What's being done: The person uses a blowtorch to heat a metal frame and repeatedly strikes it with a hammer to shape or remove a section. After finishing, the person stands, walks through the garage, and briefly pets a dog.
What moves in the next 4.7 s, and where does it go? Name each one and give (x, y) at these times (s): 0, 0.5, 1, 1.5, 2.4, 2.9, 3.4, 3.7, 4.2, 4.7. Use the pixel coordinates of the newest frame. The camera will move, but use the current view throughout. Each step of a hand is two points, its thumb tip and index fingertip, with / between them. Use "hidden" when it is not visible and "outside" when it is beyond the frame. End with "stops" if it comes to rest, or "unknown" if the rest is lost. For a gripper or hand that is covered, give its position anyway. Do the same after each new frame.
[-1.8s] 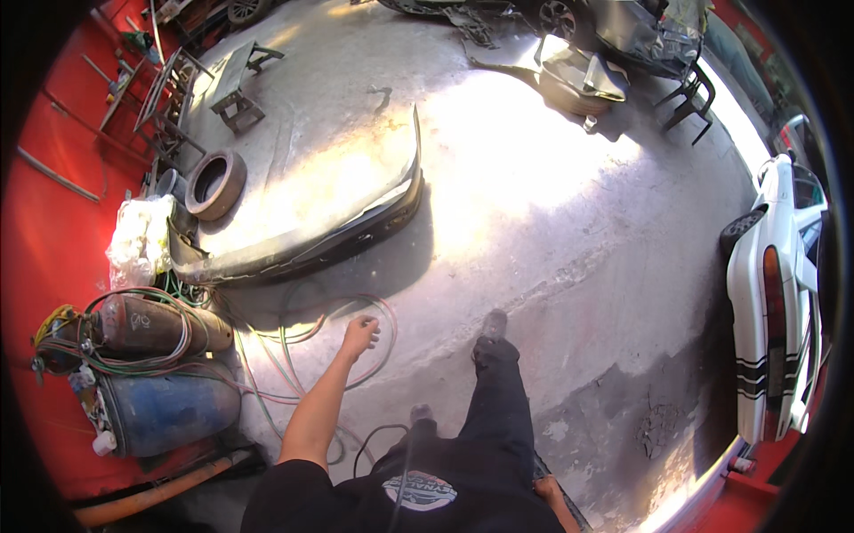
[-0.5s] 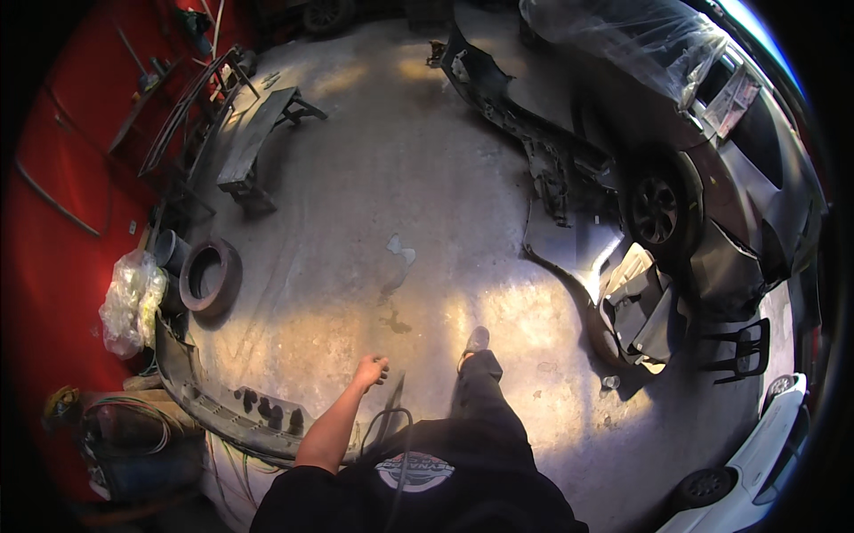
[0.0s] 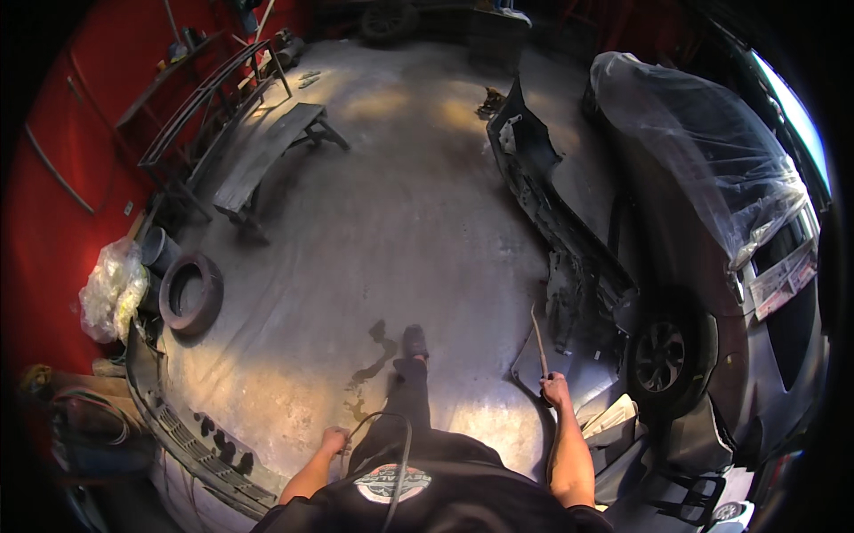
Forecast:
thin metal rod tool: (540, 348) (534, 315) (493, 151) (483, 111) (503, 91) (488, 78) (471, 65) (442, 48) (404, 30) (363, 15)
left hand: (354, 426)/(355, 428) (385, 219)/(385, 225) (378, 182)/(377, 190) (375, 113)/(374, 120) (392, 63)/(388, 69) (383, 61)/(380, 66) (384, 66)/(383, 71) (379, 21)/(378, 24) (353, 49)/(354, 52) (334, 31)/(332, 34)
right hand: (548, 387)/(552, 387) (532, 361)/(538, 357) (506, 162)/(506, 166) (481, 117)/(481, 119) (506, 92)/(506, 95) (495, 84)/(497, 87) (475, 64)/(476, 65) (452, 53)/(454, 52) (410, 28)/(411, 30) (370, 12)/(371, 15)

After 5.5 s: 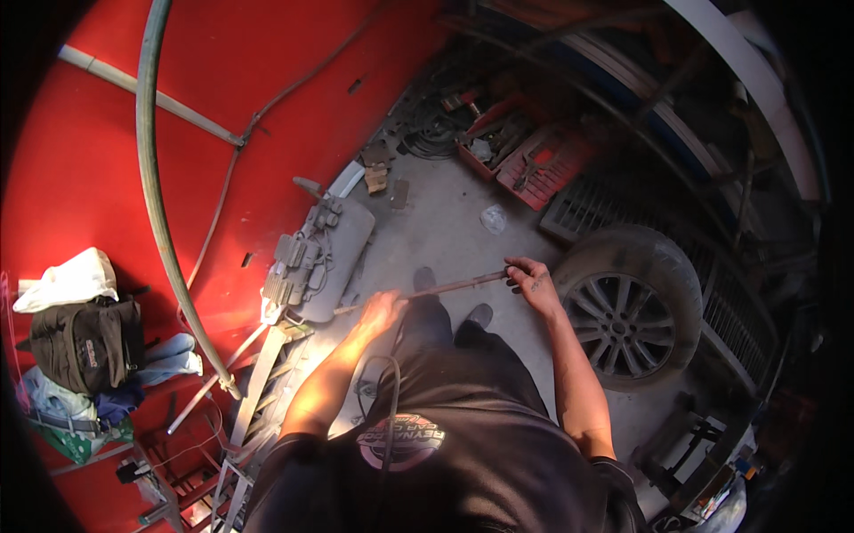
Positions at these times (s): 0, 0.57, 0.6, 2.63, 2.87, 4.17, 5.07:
thin metal rod tool: (434, 289) (453, 171) (461, 164) hidden hidden hidden hidden
left hand: (405, 301)/(400, 295) (437, 183)/(432, 185) (444, 175)/(439, 177) (593, 413)/(590, 408) (576, 507)/(574, 503) (608, 530)/(607, 525) outside
right hand: (513, 275)/(508, 267) (532, 364)/(531, 360) (526, 364)/(525, 360) (435, 486)/(436, 483) (403, 434)/(403, 432) outside outside

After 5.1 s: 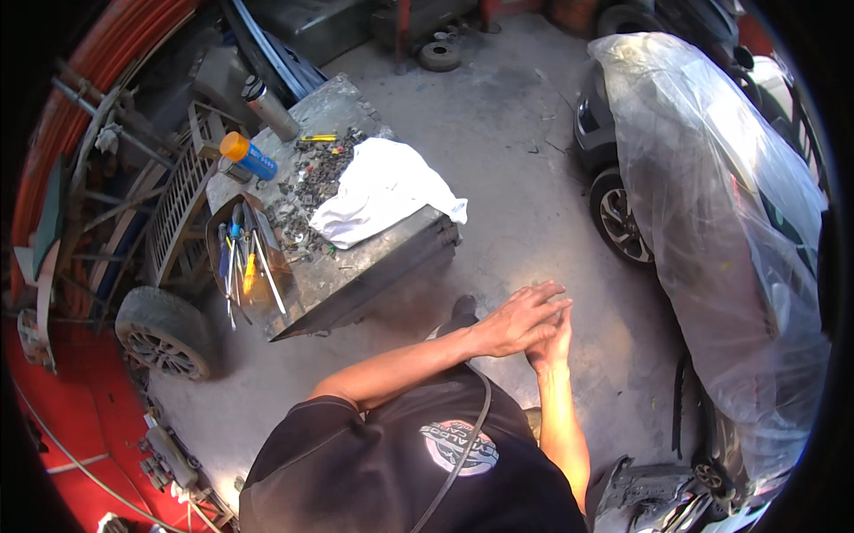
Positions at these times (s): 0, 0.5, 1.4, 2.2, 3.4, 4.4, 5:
white cloth rag: (384, 191) (383, 181) outside outside outside outside outside
left hand: (554, 336)/(566, 301) (404, 182)/(400, 179) outside outside outside outside outside
right hand: (575, 304)/(538, 289) (562, 137)/(550, 145) (394, 43)/(382, 53) outside outside unknown

